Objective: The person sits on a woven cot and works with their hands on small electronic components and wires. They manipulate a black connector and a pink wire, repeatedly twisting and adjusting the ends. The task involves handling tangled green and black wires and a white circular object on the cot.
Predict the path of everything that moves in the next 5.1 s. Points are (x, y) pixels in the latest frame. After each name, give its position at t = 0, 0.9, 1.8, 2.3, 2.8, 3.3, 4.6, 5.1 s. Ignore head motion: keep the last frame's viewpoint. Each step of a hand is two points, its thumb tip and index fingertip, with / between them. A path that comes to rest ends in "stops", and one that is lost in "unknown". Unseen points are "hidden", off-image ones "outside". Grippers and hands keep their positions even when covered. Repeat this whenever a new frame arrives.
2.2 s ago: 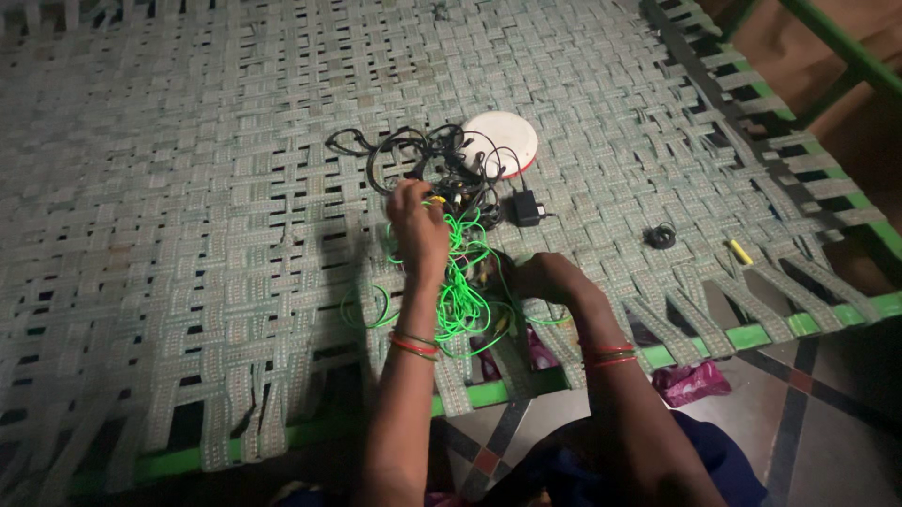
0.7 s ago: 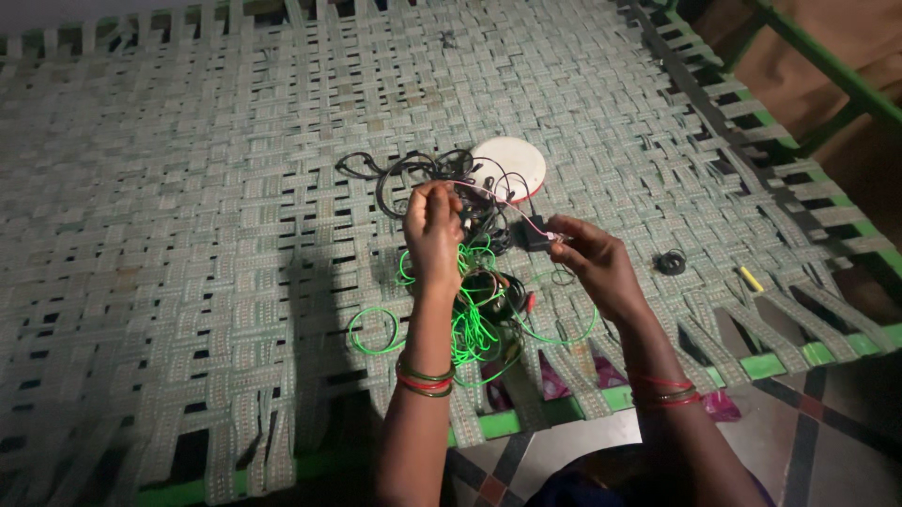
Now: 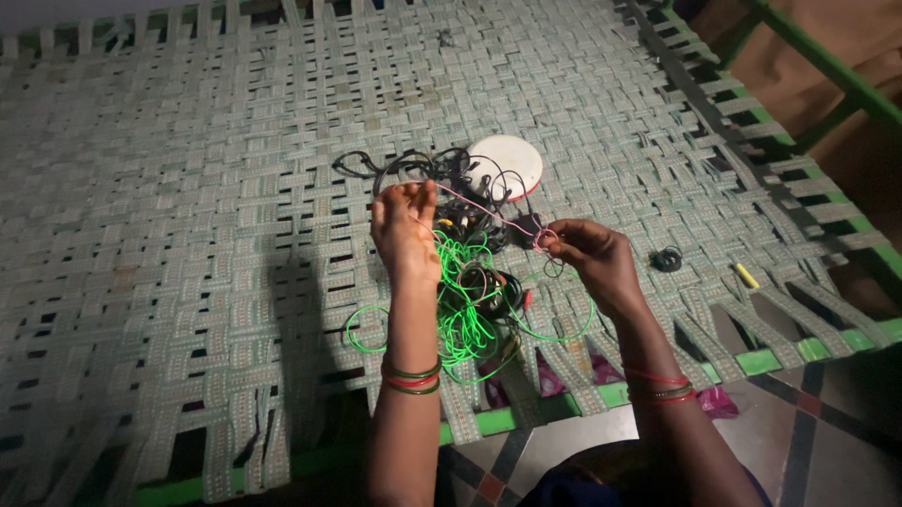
thin pink wire: (496, 215) (490, 216) (527, 226) stops
tangled green wire: (457, 301) (426, 281) stops
left hand: (394, 188)/(401, 191) (458, 183)/(472, 170) (508, 206)/(510, 232) (520, 217)/(532, 200) (523, 219)/(529, 209) (520, 223)/(529, 205) (514, 215)/(523, 217) (515, 218)/(525, 216)
right hand: (551, 246)/(548, 230) (488, 293)/(480, 269) (548, 246)/(543, 241) (531, 253)/(525, 250) (564, 232)/(551, 217) (559, 235)/(554, 234) (543, 249)/(539, 248) (558, 234)/(548, 230)

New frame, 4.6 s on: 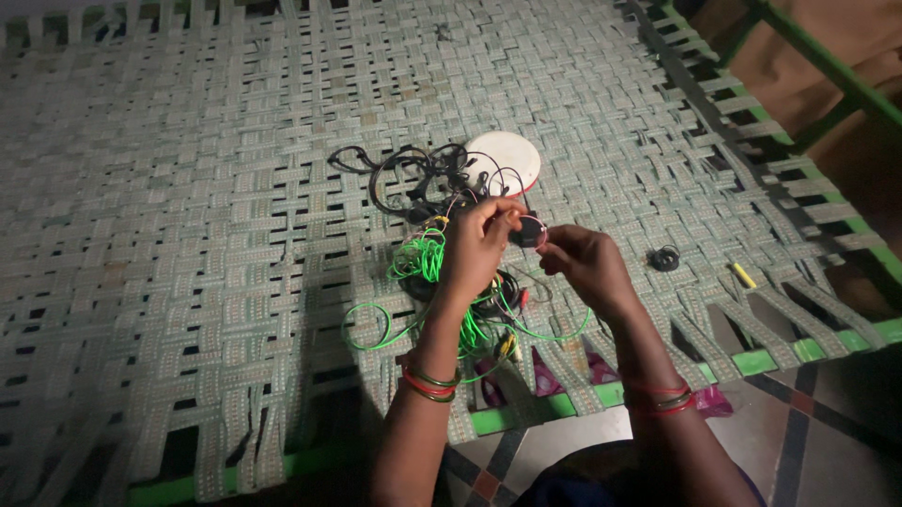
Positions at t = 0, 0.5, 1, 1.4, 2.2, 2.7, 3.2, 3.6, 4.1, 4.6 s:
left hand: (513, 212)/(522, 214) (514, 214)/(524, 212) (536, 229)/(540, 225) (528, 220)/(529, 218) (530, 225)/(536, 220) (528, 220)/(533, 216) (535, 228)/(536, 222) (535, 228)/(533, 222) (530, 225)/(530, 222) (535, 227)/(537, 227)
right hand: (542, 246)/(538, 245) (557, 231)/(547, 227) (561, 221)/(554, 222) (538, 237)/(535, 234) (563, 226)/(556, 224) (549, 232)/(538, 234) (553, 239)/(544, 238) (553, 239)/(548, 239) (548, 238)/(546, 236) (545, 233)/(544, 231)

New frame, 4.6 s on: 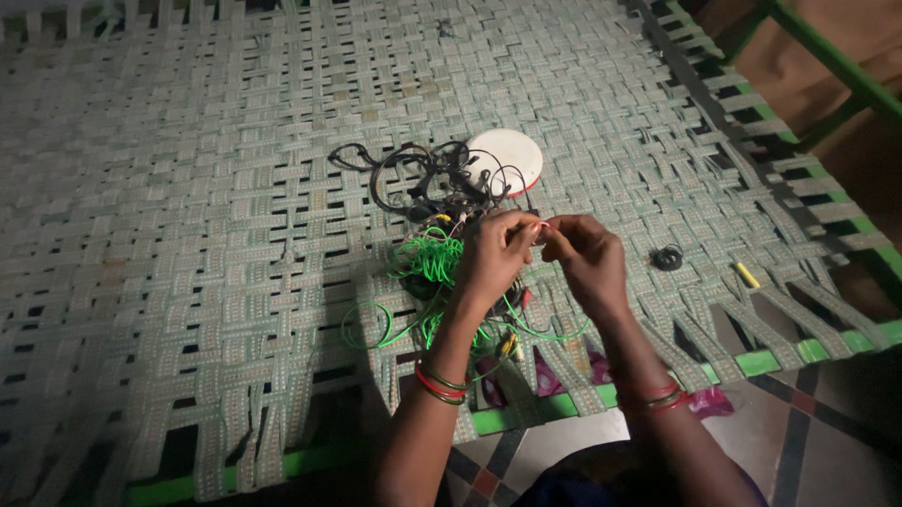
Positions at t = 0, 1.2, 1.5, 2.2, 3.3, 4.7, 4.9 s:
right hand: (548, 231)/(547, 230) (553, 239)/(546, 239) (552, 237)/(551, 235) (571, 222)/(568, 224) (554, 231)/(554, 225) (566, 222)/(566, 222) (573, 222)/(568, 223)

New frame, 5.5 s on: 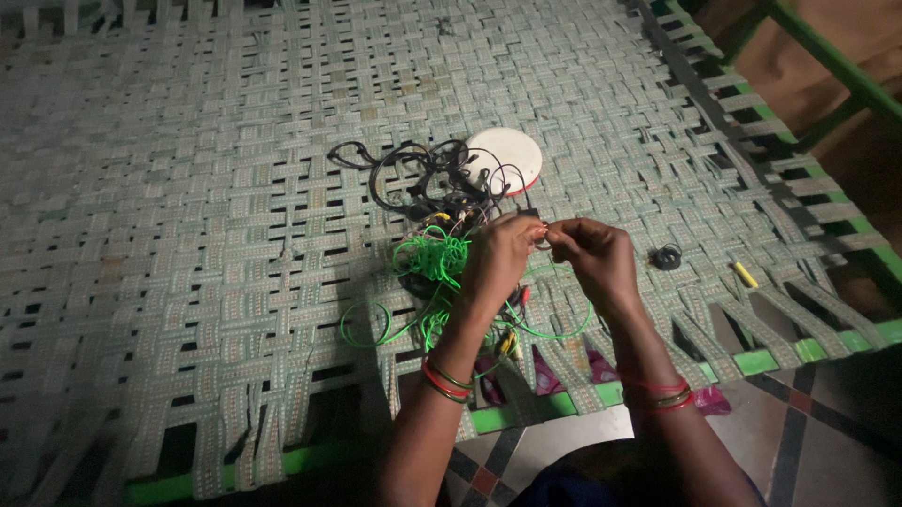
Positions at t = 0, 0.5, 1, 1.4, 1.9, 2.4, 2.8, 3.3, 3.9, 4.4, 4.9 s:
right hand: (552, 235)/(549, 233) (568, 223)/(561, 223) (557, 228)/(553, 224) (580, 216)/(572, 216) (559, 228)/(555, 215) (569, 220)/(564, 219) (557, 225)/(551, 226) (562, 226)/(559, 223) (551, 231)/(543, 232) (569, 223)/(564, 223) (561, 225)/(555, 223)

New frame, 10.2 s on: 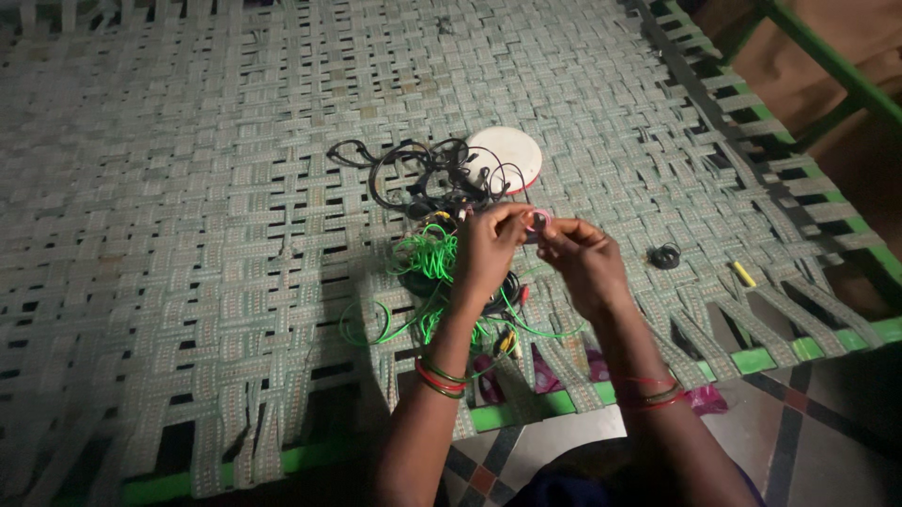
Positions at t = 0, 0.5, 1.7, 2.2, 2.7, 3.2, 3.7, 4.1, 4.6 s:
thin pink wire: (540, 220) (548, 221) (549, 215) (552, 207) (545, 243) (536, 237) (527, 233) (537, 230) (528, 231)
left hand: (531, 214)/(534, 213) (537, 218)/(536, 214) (540, 210)/(543, 204) (545, 201)/(547, 201) (528, 236)/(538, 232) (526, 228)/(528, 225) (516, 223)/(518, 222) (523, 224)/(526, 221) (516, 222)/(519, 219)

